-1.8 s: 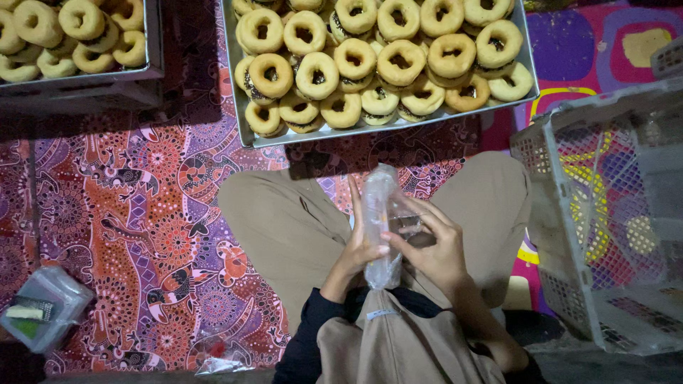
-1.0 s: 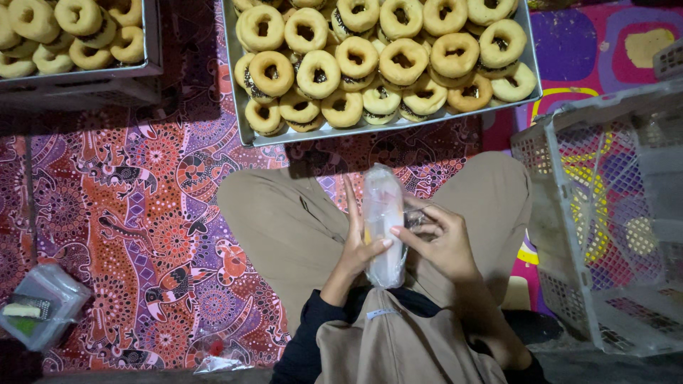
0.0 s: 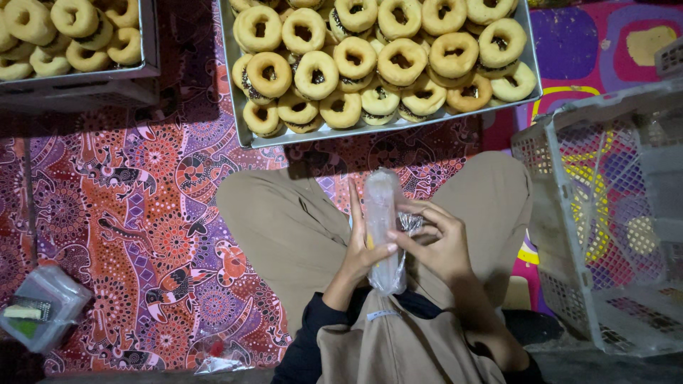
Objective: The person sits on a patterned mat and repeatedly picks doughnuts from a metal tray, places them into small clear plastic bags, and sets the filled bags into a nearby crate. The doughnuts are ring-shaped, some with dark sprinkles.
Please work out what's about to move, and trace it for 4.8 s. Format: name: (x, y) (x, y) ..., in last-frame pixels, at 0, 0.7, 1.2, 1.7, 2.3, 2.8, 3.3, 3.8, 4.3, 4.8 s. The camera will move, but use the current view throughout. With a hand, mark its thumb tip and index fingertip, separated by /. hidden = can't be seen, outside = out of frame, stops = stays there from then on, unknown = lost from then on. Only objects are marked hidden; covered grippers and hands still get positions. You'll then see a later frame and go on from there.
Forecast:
thick pack of clear plastic bags: (383, 230) (389, 229) (349, 217) (183, 220) (193, 220) stops
thin stack of clear bags with yellow logo: hidden hidden (393, 209) (420, 182) (375, 197) (373, 212) (392, 188) (395, 182) stops
pale doughnut with sprinkles: (316, 75) (316, 75) (316, 75) (316, 75) (316, 75) (316, 75) (316, 75) (316, 75) (314, 85) (364, 206)
clear bag with yellow logo: hidden hidden hidden hidden hidden hidden hidden (403, 164) (256, 177) (339, 192)
left hand: (395, 247)/(349, 182) (406, 244)/(344, 181) (363, 217)/(303, 195) (184, 213)/(96, 233) (344, 202)/(355, 194) (360, 207)/(367, 210) (387, 165)/(374, 163) (361, 195)/(347, 153) (217, 176)/(231, 160) (304, 183)/(315, 148)
right hand: (396, 236)/(400, 209) (406, 226)/(408, 215) (411, 221)/(408, 212) (454, 189)/(448, 181) (437, 224)/(435, 217) (367, 232)/(370, 214) (391, 186)/(393, 185) (380, 196)/(391, 151) (327, 102)/(313, 68) (372, 231)/(384, 194)

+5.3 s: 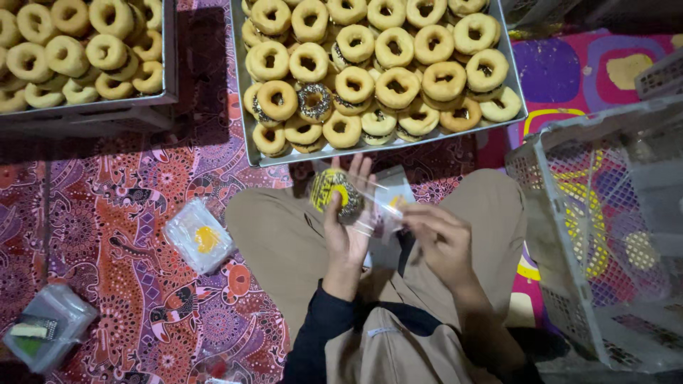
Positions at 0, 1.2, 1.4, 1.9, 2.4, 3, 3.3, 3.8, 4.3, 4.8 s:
pale doughnut with sprinkles: (341, 198) (340, 242) (331, 239) (310, 217) (345, 183) (344, 176) stops
golden doughnut with sprinkles: (353, 84) (353, 84) (353, 84) (353, 84) (353, 84) (353, 84) (346, 74) (358, 203) (375, 224) (383, 214)
clear bag with yellow logo: (350, 199) (340, 239) (332, 230) (311, 220) (344, 186) (343, 178) stops
clear bag with yellow logo: hidden hidden hidden hidden (385, 196) (332, 194) (320, 196) (363, 210) (368, 224) (382, 221)
left hand: (344, 194)/(348, 159) (329, 222)/(328, 211) (309, 192)/(309, 194) (293, 218)/(280, 214) (365, 197)/(351, 188) (308, 177)/(318, 177) (289, 187)/(300, 182) (325, 192)/(333, 168) (343, 205)/(345, 186) (379, 232)/(373, 223)
right hand: (393, 227)/(393, 209) (434, 215)/(427, 194) (354, 221)/(345, 197) (354, 215)/(355, 214) (388, 206)/(389, 207) (353, 159)/(363, 148) (334, 91)/(359, 68) (367, 216)/(371, 191) (382, 242)/(375, 234) (401, 249)/(395, 231)

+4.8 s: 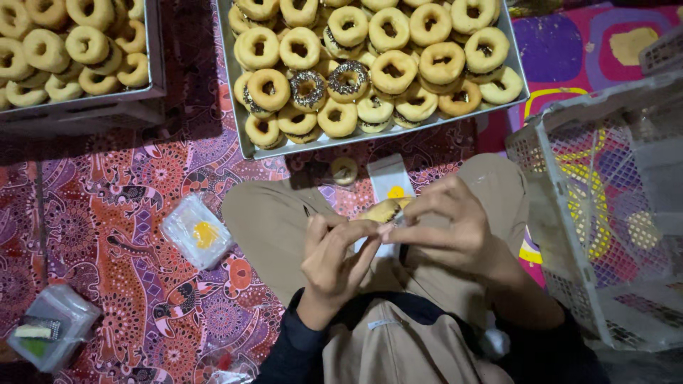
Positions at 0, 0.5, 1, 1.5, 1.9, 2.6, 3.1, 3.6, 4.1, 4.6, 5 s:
golden doughnut with sprinkles: (386, 211) (341, 234) (319, 207) (327, 168) (310, 169) stops
golden doughnut with sprinkles: (393, 71) (393, 71) (393, 71) (393, 71) (393, 71) (388, 122) (355, 189) (415, 192) (429, 191) (421, 224) (382, 226)
clear bag with yellow logo: (385, 217) (341, 224) (319, 208) (327, 169) (310, 170) stops
clear bag with yellow logo: hidden hidden hidden (392, 189) (415, 157) (328, 186) (351, 187) (418, 197) (432, 198) (420, 233) (390, 231)
left hand: (383, 229)/(377, 221) (313, 192)/(314, 193) (303, 207)/(293, 202) (351, 177)/(336, 178) (398, 188)/(400, 171) (295, 182)/(316, 170) (329, 182)/(340, 155) (313, 241)/(278, 219) (391, 296)/(397, 277) (411, 246)/(408, 237) (376, 260)/(379, 241)
right hand: (405, 245)/(399, 228) (388, 213)/(378, 184) (340, 215)/(343, 227) (394, 189)/(395, 189) (407, 195)/(394, 178) (391, 141)/(401, 103) (373, 211)/(378, 181) (416, 190)/(417, 177) (432, 207)/(430, 198) (431, 232)/(419, 225) (423, 210)/(422, 195)

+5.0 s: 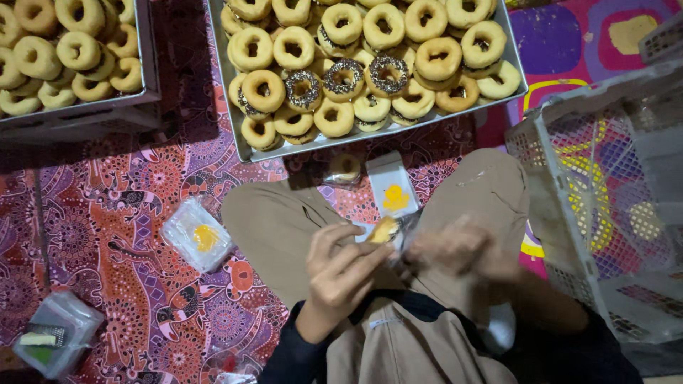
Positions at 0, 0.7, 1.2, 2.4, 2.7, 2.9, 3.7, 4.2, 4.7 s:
pale doughnut with sprinkles: (344, 167) (344, 167) (359, 171) hidden hidden hidden hidden hidden hidden
golden doughnut with sprinkles: (308, 172) (308, 172) (327, 176) hidden hidden hidden hidden hidden hidden
golden doughnut with sprinkles: (384, 231) (318, 219) (348, 184) hidden hidden hidden hidden hidden hidden
golden doughnut with sprinkles: (439, 58) (439, 58) (439, 58) (439, 58) (439, 58) (439, 58) (443, 56) (395, 206) (403, 223)
clear bag with yellow logo: (343, 171) (343, 171) (359, 173) hidden hidden hidden hidden hidden hidden
clear bag with yellow logo: (308, 173) (308, 173) (326, 177) hidden hidden hidden hidden hidden hidden
clear bag with yellow logo: (393, 235) (319, 222) (347, 187) hidden hidden hidden hidden hidden hidden
clear bag with yellow logo: hidden hidden hidden hidden (389, 182) (397, 191) (360, 201) (377, 195) (394, 224)
left hand: (379, 265)/(382, 248) (306, 222)/(295, 217) (343, 171)/(340, 179) (387, 211)/(377, 195) (368, 199)/(360, 190) (403, 185)/(406, 177) (342, 190)/(348, 186) (353, 188)/(362, 167) (368, 208)/(360, 185)
right hand: (425, 212)/(424, 196) (336, 221)/(334, 222) (348, 182)/(356, 184) (393, 195)/(390, 175) (389, 188)/(392, 189) (409, 202)/(404, 197) (444, 84)/(443, 40) (400, 227)/(412, 201) (409, 226)/(402, 214)

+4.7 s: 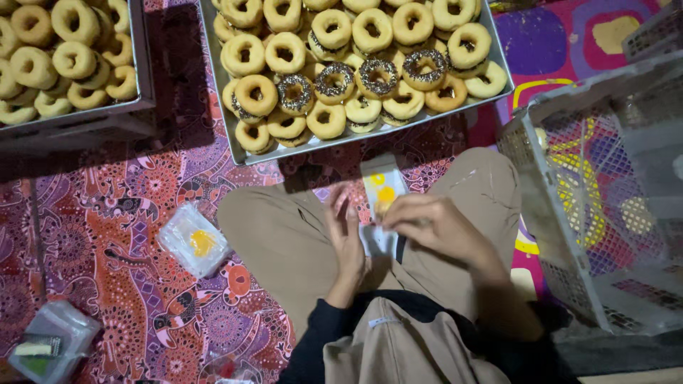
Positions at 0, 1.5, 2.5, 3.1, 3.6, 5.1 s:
golden doughnut with sprinkles: (386, 217) (316, 209) hidden hidden hidden hidden
pale doughnut with sprinkles: (468, 46) (468, 46) (468, 46) (468, 46) (424, 121) (345, 177)
clear bag with yellow logo: (379, 219) (315, 210) hidden hidden hidden hidden
clear bag with yellow logo: (379, 177) (379, 177) (380, 172) (371, 148) (328, 149) (342, 176)
left hand: (355, 205)/(347, 183) (303, 204)/(289, 201) (368, 182)/(354, 172) (345, 139)/(360, 126) (296, 148)/(313, 137) (314, 169)/(322, 148)
right hand: (394, 220)/(386, 209) (358, 200)/(363, 198) (395, 163)/(395, 162) (389, 195)/(382, 149) (417, 145)/(444, 88) (382, 205)/(402, 172)

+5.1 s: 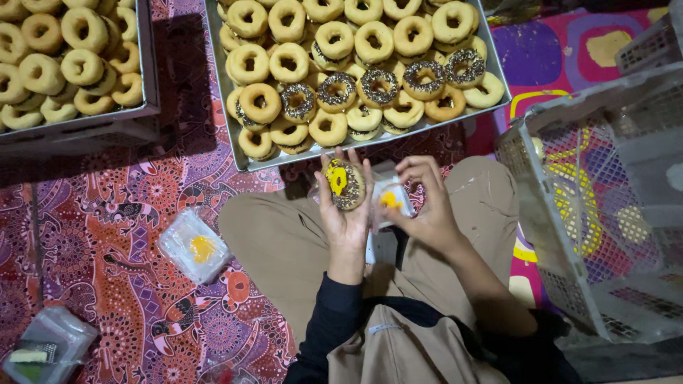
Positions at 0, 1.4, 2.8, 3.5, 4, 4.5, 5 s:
pale doughnut with sprinkles: (345, 185) (382, 207) (304, 192) (295, 185) stops
browned doughnut with sprinkles: (259, 103) (259, 103) (259, 103) (259, 103) (265, 98) (332, 207) (340, 199)
clear bag with yellow logo: (343, 183) (385, 211) (304, 193) (295, 186) stops
clear bag with yellow logo: hidden hidden (379, 195) (368, 196) (255, 214) (290, 191) (337, 199)
left hand: (315, 175)/(323, 156) (394, 242)/(382, 239) (325, 183)/(318, 177) (343, 198)/(348, 184) (231, 222)/(241, 205) (269, 199)/(277, 179) (320, 205)/(307, 183)
right hand: (382, 211)/(402, 179) (406, 246)/(402, 232) (383, 195)/(385, 192) (355, 234)/(358, 227) (254, 116)/(281, 98) (343, 233)/(346, 197) (367, 198)/(366, 185)

